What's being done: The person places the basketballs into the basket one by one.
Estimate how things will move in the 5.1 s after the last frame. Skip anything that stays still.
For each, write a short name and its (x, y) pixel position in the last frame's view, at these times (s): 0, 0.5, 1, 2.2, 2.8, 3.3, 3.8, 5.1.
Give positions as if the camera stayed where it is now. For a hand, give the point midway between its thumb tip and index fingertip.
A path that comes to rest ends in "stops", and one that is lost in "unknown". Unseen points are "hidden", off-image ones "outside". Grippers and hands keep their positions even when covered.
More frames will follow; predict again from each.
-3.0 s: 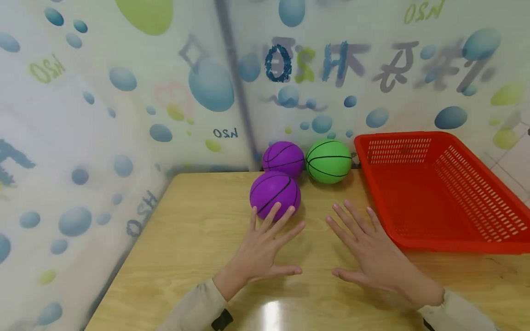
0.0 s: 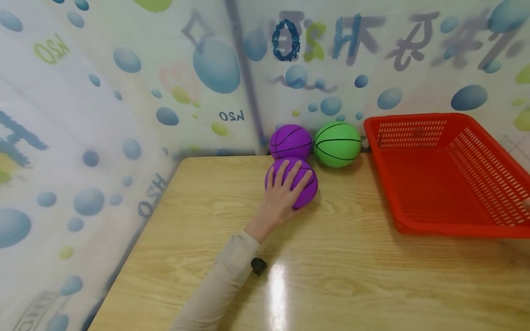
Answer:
purple basketball: (291, 183) (332, 190) (417, 195) (464, 192) (447, 198) (431, 202) stops
left hand: (304, 192) (337, 216) (398, 220) (446, 185) (450, 191) (417, 176) (342, 162) (333, 150)

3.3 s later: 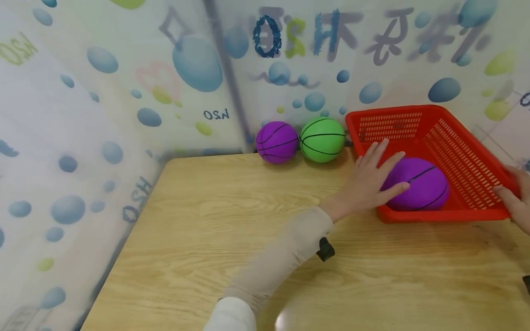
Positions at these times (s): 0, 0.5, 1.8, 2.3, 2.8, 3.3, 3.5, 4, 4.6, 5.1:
green basketball: (322, 140) (322, 140) (322, 140) (326, 138) (314, 109) (343, 108) (350, 109) (357, 121) (361, 145) (362, 147)
red plastic basket: (423, 165) (420, 165) (412, 167) (418, 165) (415, 167) (406, 166) (404, 167) (395, 168) stops
left hand: (398, 167) (326, 156) (318, 145) (326, 138) (308, 106) (334, 105) (340, 107) (349, 120) (356, 138) (355, 137)
right hand: (498, 174) (498, 174) (486, 180) (488, 181) (482, 181) (473, 180) (470, 179) (456, 180) stops

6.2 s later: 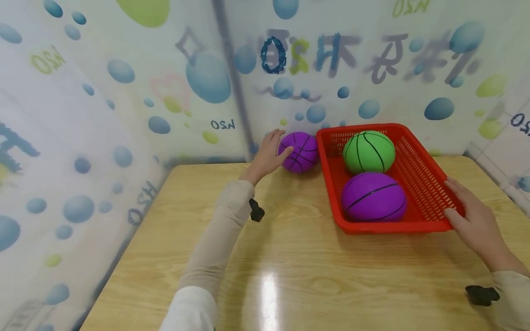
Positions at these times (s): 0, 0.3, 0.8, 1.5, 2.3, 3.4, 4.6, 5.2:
purple basketball: (298, 153) (298, 153) (302, 152) (303, 151) (297, 148) (305, 128) (341, 121) (347, 126)
left hand: (285, 139) (288, 144) (291, 145) (295, 148) (290, 147) (296, 128) (329, 121) (335, 126)

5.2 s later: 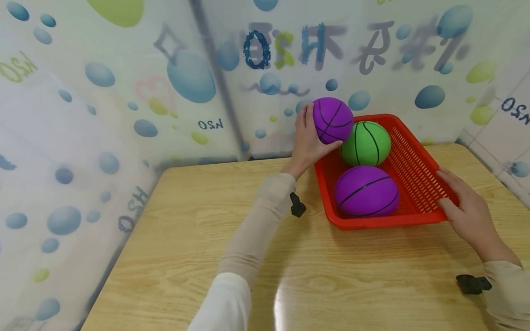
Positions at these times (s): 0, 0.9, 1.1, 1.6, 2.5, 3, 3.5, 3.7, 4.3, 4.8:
purple basketball: (330, 121) (338, 129) (337, 130) (337, 130) (336, 128) (336, 128) (335, 127) (336, 129) stops
left hand: (323, 121) (328, 128) (325, 129) (325, 132) (323, 134) (322, 135) (318, 134) (320, 131) (328, 127) (330, 129)

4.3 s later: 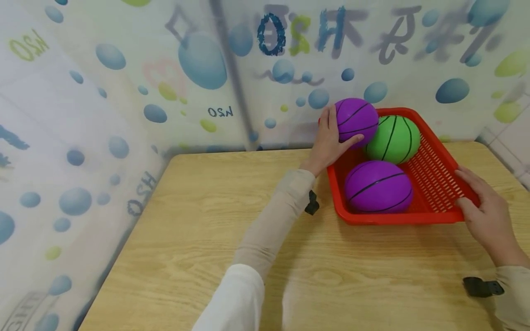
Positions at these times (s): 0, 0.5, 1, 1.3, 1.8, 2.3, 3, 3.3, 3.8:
purple basketball: (353, 123) (354, 124) (355, 127) (356, 128) (358, 131) (359, 133) (358, 131) (356, 125) (354, 124)
left hand: (343, 120) (345, 122) (345, 124) (346, 125) (347, 130) (347, 131) (345, 130) (335, 127) (312, 133)

